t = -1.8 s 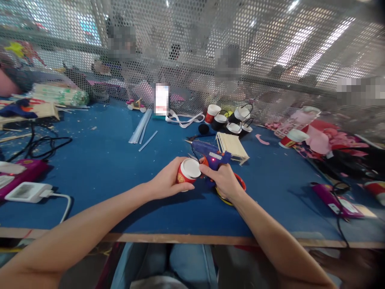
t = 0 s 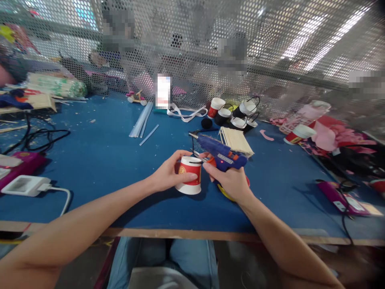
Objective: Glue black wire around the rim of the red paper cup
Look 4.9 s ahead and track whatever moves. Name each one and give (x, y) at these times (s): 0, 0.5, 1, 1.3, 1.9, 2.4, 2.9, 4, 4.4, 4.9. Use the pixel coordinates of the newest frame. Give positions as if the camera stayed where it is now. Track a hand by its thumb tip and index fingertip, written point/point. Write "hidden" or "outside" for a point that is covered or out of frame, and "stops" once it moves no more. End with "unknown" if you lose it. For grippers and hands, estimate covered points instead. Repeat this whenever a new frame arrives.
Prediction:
red paper cup: (190, 175) (193, 175) (191, 173) (193, 176) (190, 179) (190, 180) (192, 182) (191, 166) (188, 160) (187, 159)
black wire: (194, 163) (194, 165) (193, 160) (195, 163) (194, 166) (193, 166) (193, 172) (189, 162) (187, 154) (185, 153)
left hand: (196, 176)/(192, 157) (202, 181)/(194, 158) (197, 172)/(192, 157) (199, 177)/(195, 161) (195, 170)/(195, 164) (193, 169)/(195, 166) (195, 176)/(197, 169) (189, 173)/(187, 148) (185, 167)/(183, 143) (185, 165)/(183, 143)
right hand: (204, 163)/(204, 160) (199, 166)/(199, 161) (207, 159)/(204, 155) (206, 160)/(203, 161) (202, 163)/(202, 165) (202, 163)/(202, 166) (202, 163)/(202, 165) (206, 161)/(204, 162) (213, 162)/(217, 169) (209, 166)/(212, 171)

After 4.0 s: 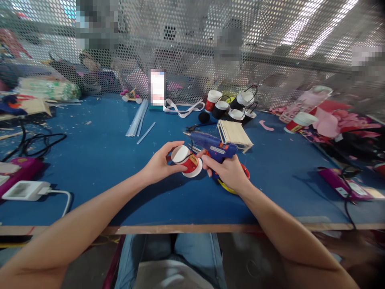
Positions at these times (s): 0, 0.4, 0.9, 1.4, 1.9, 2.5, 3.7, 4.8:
black wire: (186, 157) (183, 150) (181, 149) (181, 149) (181, 149) (181, 150) (186, 156) (186, 157)
left hand: (187, 169)/(183, 144) (183, 163)/(179, 139) (182, 161)/(179, 139) (182, 161)/(179, 139) (182, 161)/(179, 139) (183, 162)/(180, 140) (183, 168)/(185, 142) (184, 169)/(186, 142)
right hand: (203, 156)/(201, 157) (210, 156)/(214, 163) (206, 161)/(210, 165) (206, 161)/(213, 168) (206, 162)/(215, 168) (206, 162)/(214, 168) (210, 159)/(220, 166) (210, 158)/(216, 167)

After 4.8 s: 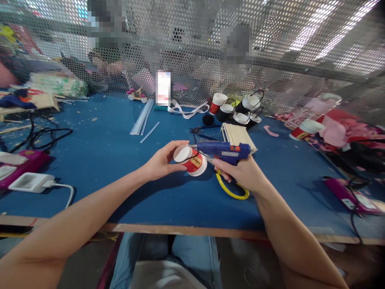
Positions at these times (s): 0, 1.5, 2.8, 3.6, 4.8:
red paper cup: (192, 161) (192, 161) (192, 162) (193, 169) (191, 174)
blue hot glue gun: (224, 151) (227, 152) (245, 139) stops
left hand: (187, 170)/(190, 144) (187, 169)/(190, 143) (186, 169)/(187, 143) (189, 178)/(193, 149) (189, 168)/(189, 159)
right hand: (214, 161)/(219, 170) (215, 161)/(220, 169) (212, 135)/(208, 149) (203, 141)/(190, 157) (208, 141)/(209, 148)

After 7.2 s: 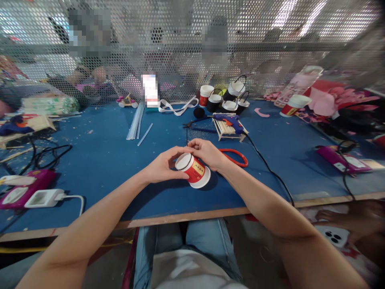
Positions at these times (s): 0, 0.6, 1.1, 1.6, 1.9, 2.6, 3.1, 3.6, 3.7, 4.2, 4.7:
red paper cup: (194, 170) (185, 164) (186, 166) (187, 165) stops
black wire: (189, 162) (181, 154) (181, 156) stops
left hand: (187, 179)/(193, 153) (181, 170)/(184, 148) (181, 172)/(185, 149) stops
right hand: (184, 150)/(188, 149) (190, 155)/(185, 155) (188, 157)/(182, 158) (190, 152)/(188, 149) (188, 149)/(189, 149) (186, 152)/(188, 150) (187, 153)/(187, 150) (187, 153)/(188, 150) (187, 153)/(188, 150) (187, 151)/(188, 151) (186, 152)/(185, 148)

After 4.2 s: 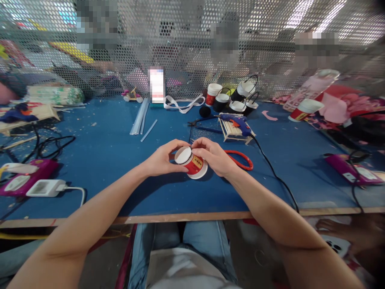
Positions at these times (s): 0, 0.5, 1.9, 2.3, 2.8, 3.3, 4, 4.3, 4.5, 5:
red paper cup: (191, 162) (191, 162) (191, 162) (193, 165) (190, 162) (190, 165) (182, 159) stops
black wire: (188, 159) (187, 157) (186, 157) (187, 155) (185, 154) (185, 156) (184, 147) stops
left hand: (187, 172)/(191, 148) (188, 169)/(189, 147) (188, 169)/(189, 147) (186, 170)/(191, 146) (185, 167)/(192, 142) (191, 168)/(190, 146) (185, 157)/(184, 138) stops
right hand: (192, 150)/(193, 150) (191, 151)/(190, 147) (189, 155)/(190, 147) (203, 137)/(199, 136) (203, 139)/(199, 139) (197, 141)/(195, 149) (194, 144)/(195, 149) stops

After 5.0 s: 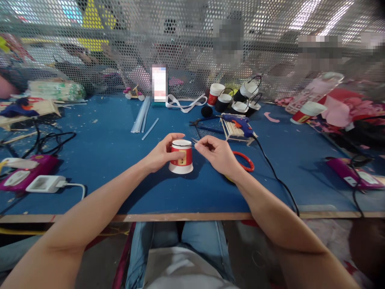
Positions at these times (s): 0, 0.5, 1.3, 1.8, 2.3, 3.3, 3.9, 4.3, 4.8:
red paper cup: (181, 157) (182, 160) (184, 161) (185, 161) (185, 161) (181, 157) (180, 150) (180, 143) (180, 143)
left hand: (186, 155)/(185, 137) (187, 160)/(188, 139) (187, 159)/(189, 140) (187, 160)/(188, 140) (185, 156)/(189, 143) (187, 155)/(187, 141) (188, 161)/(184, 133) (188, 161)/(197, 156) (190, 164)/(198, 161)
right hand: (196, 145)/(198, 150) (195, 146)/(197, 151) (196, 147)/(192, 147) (202, 140)/(193, 140) (194, 146)/(194, 148) (204, 138)/(197, 135) (198, 142)/(200, 150) (191, 155)/(193, 164) (193, 160)/(194, 169)

